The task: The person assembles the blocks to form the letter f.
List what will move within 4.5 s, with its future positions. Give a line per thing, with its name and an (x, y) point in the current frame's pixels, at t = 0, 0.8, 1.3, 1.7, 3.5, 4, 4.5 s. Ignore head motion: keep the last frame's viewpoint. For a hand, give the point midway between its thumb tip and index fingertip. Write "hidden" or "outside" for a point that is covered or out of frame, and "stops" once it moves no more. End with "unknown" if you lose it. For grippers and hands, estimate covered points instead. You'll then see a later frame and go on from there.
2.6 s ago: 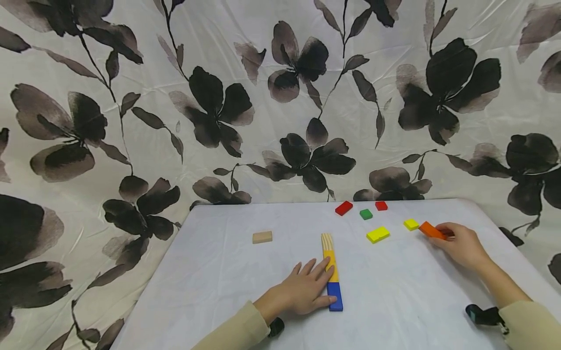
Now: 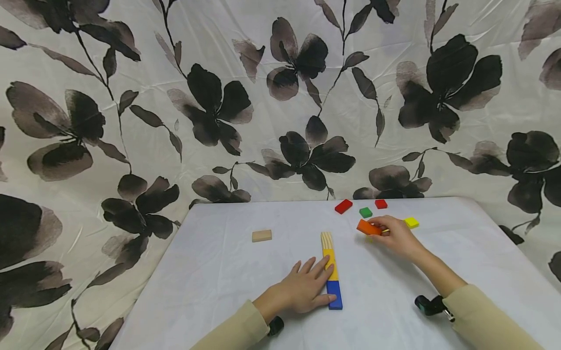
orange rectangular block: (369, 228) (354, 235) (348, 237) (345, 236) stops
right hand: (359, 229) (342, 235) (336, 237) stops

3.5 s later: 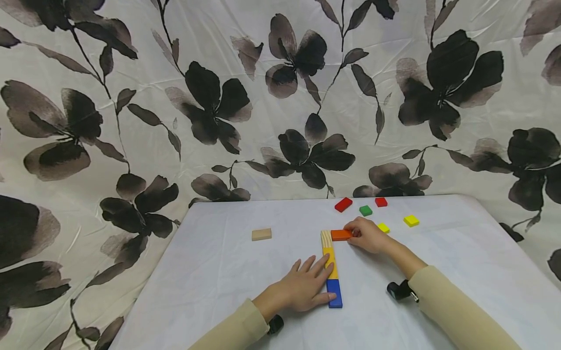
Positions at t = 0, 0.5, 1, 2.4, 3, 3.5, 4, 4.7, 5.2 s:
plain wooden block: (261, 234) (261, 234) (261, 234) (261, 234) (261, 234) (262, 234) (262, 235) (270, 238) (280, 239)

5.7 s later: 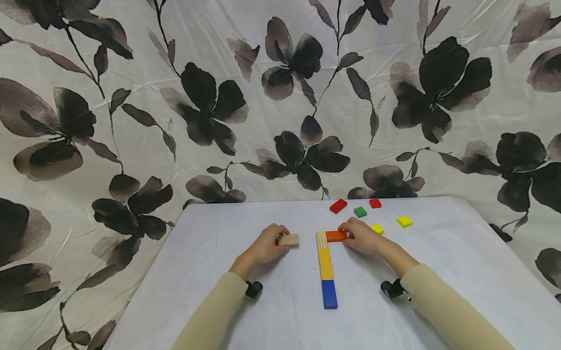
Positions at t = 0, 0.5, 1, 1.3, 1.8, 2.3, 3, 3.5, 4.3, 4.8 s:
plain wooden block: (289, 239) (297, 239) (304, 238) stops
left hand: (282, 239) (290, 239) (296, 239) (297, 238) (299, 237) (299, 237) (299, 237) (299, 238) (300, 241) (302, 246)
right hand: (331, 237) (331, 236) (331, 236) (331, 236) (331, 236) (331, 237) (331, 236) (331, 236) (340, 237) (354, 235)

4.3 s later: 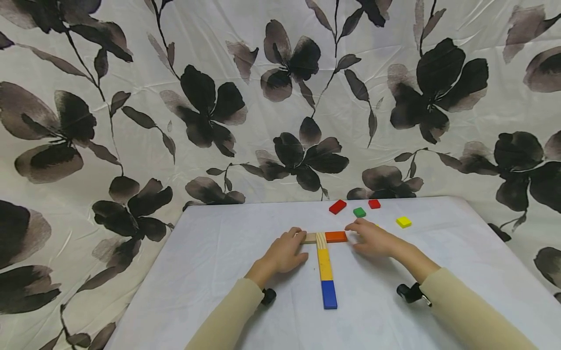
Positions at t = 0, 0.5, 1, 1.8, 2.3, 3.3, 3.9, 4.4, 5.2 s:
left hand: (300, 242) (302, 247) (306, 254) (314, 263) (320, 267) unknown
right hand: (339, 238) (353, 236) (361, 233) (365, 234) (363, 234) (361, 233) (360, 232) stops

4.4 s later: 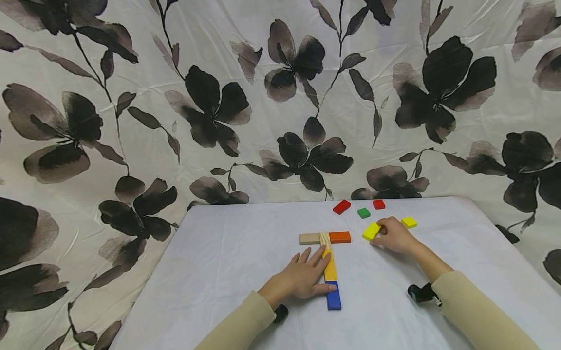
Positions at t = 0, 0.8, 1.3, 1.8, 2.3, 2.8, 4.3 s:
bright yellow rectangular block: (372, 231) (370, 231) (365, 227) (357, 223) (345, 220) (334, 218) (327, 222)
right hand: (364, 232) (361, 231) (356, 228) (347, 223) (338, 221) (326, 219) (318, 217)

